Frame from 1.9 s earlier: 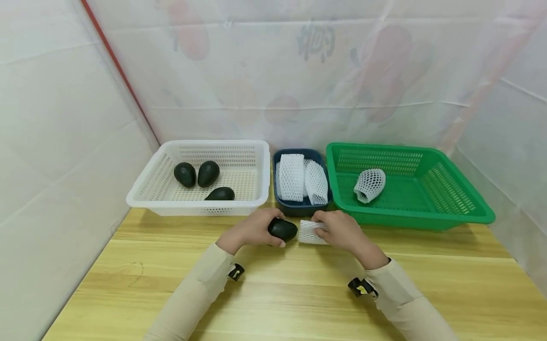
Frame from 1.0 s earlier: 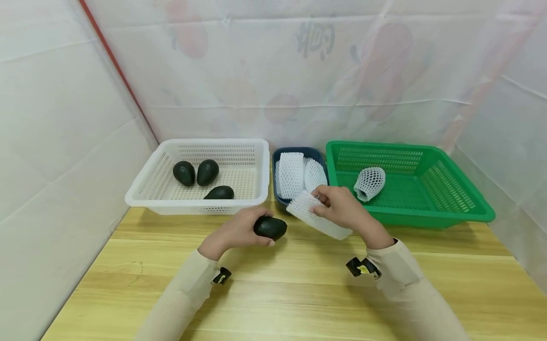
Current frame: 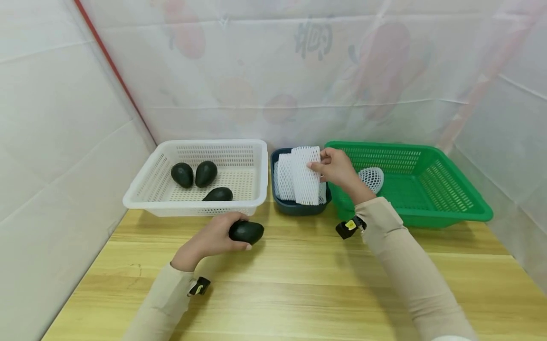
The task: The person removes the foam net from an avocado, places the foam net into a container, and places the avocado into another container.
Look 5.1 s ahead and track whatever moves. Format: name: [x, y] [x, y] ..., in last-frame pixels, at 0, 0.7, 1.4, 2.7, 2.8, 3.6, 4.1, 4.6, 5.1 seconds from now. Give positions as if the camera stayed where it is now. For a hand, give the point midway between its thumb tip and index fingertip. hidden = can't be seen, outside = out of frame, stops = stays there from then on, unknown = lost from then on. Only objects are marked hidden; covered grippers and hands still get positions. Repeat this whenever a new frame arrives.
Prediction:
dark green avocado: [246, 232] [239, 231] [235, 233] [228, 213] [228, 212] [224, 197] [225, 188] [229, 181] [233, 179]
left hand: [252, 236] [245, 236] [242, 235] [233, 215] [233, 213] [230, 197] [230, 187] [233, 181] [236, 177]
right hand: [316, 161] [325, 151] [320, 171] [300, 208] [300, 209] [284, 218] [277, 215] [267, 213] [263, 208]

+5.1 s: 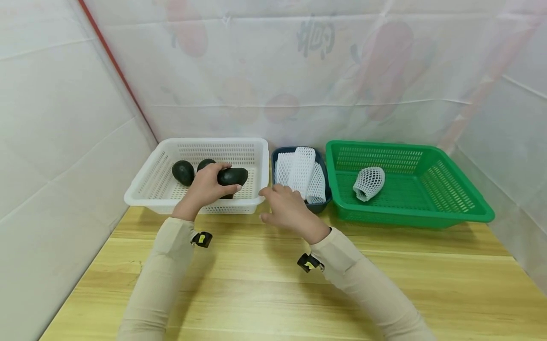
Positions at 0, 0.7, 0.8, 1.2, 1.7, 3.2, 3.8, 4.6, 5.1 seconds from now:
dark green avocado: [232, 177] [245, 186] stops
left hand: [236, 176] [241, 181] [244, 184] [259, 191] [277, 199] [309, 220] [318, 226] [330, 235] [335, 237]
right hand: [263, 207] [264, 209] [267, 209] [283, 206] [308, 197] [361, 181] [369, 179] [374, 177] [379, 177]

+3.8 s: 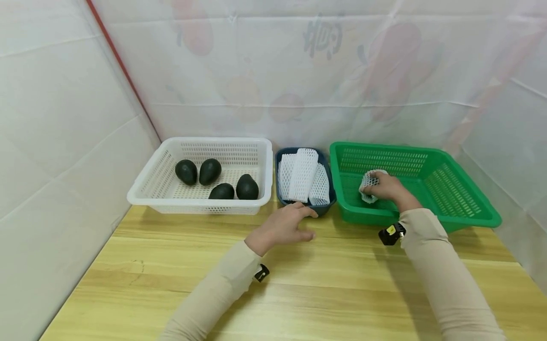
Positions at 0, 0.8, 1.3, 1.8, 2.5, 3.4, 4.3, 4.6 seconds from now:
dark green avocado: [373, 184] [375, 184] [379, 186] [382, 186] [385, 184] [379, 171] [361, 184] [352, 190]
white foam net: [370, 187] [373, 189] [376, 190] [379, 190] [383, 189] [379, 175] [361, 187] [352, 192]
left hand: [320, 228] [333, 237] [337, 240] [343, 239] [347, 233] [333, 229] [310, 226] [302, 227]

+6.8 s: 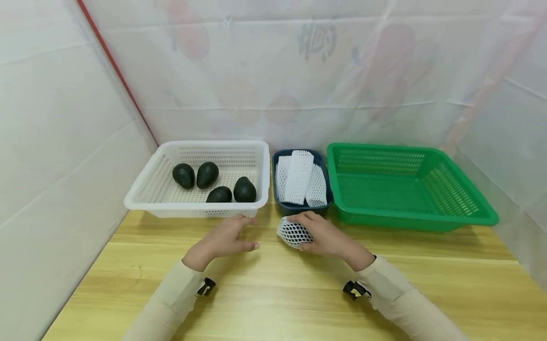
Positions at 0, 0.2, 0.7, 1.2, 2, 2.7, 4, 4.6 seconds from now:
dark green avocado: [296, 233] [295, 233] [294, 238] [296, 243] [298, 238] [299, 237] [287, 237] [285, 237]
white foam net: [296, 233] [296, 233] [296, 238] [299, 243] [302, 239] [304, 238] [309, 239] [310, 238]
left hand: [262, 236] [262, 235] [267, 237] [273, 241] [284, 237] [290, 243] [284, 240] [283, 240]
right hand: [298, 235] [299, 232] [304, 236] [315, 245] [322, 241] [323, 240] [338, 240] [336, 237]

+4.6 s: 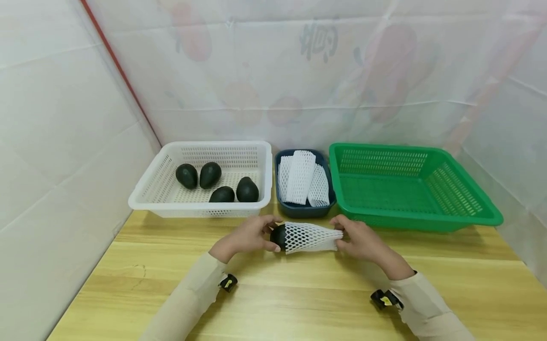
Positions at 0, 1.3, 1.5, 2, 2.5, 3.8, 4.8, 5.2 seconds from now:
dark green avocado: [287, 237] [284, 238] [280, 238] [271, 240] [262, 238] [245, 233] [242, 233] [241, 230]
white foam net: [312, 238] [311, 241] [315, 240] [318, 239] [321, 223] [326, 169] stops
left hand: [285, 240] [291, 240] [284, 241] [274, 242] [267, 240] [249, 236] [245, 235] [244, 232]
right hand: [338, 237] [318, 241] [324, 239] [330, 239] [334, 219] [344, 165] [348, 165] [346, 175]

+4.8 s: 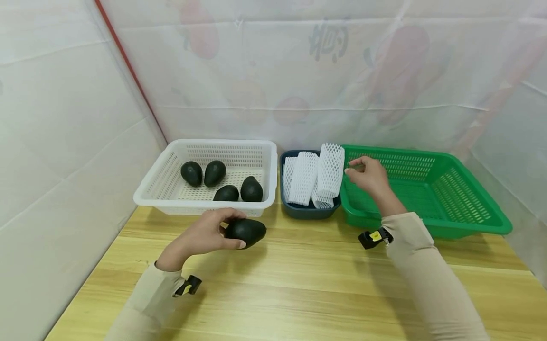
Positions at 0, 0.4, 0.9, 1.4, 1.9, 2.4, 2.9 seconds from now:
dark green avocado: [245, 232] [244, 229] [244, 217] [244, 202] [241, 192] [235, 184] [221, 188]
left hand: [248, 235] [247, 231] [245, 220] [244, 204] [244, 192] [236, 182] [229, 182]
right hand: [354, 167] [352, 178] [342, 188] [325, 190] [308, 192] [294, 195] [286, 197]

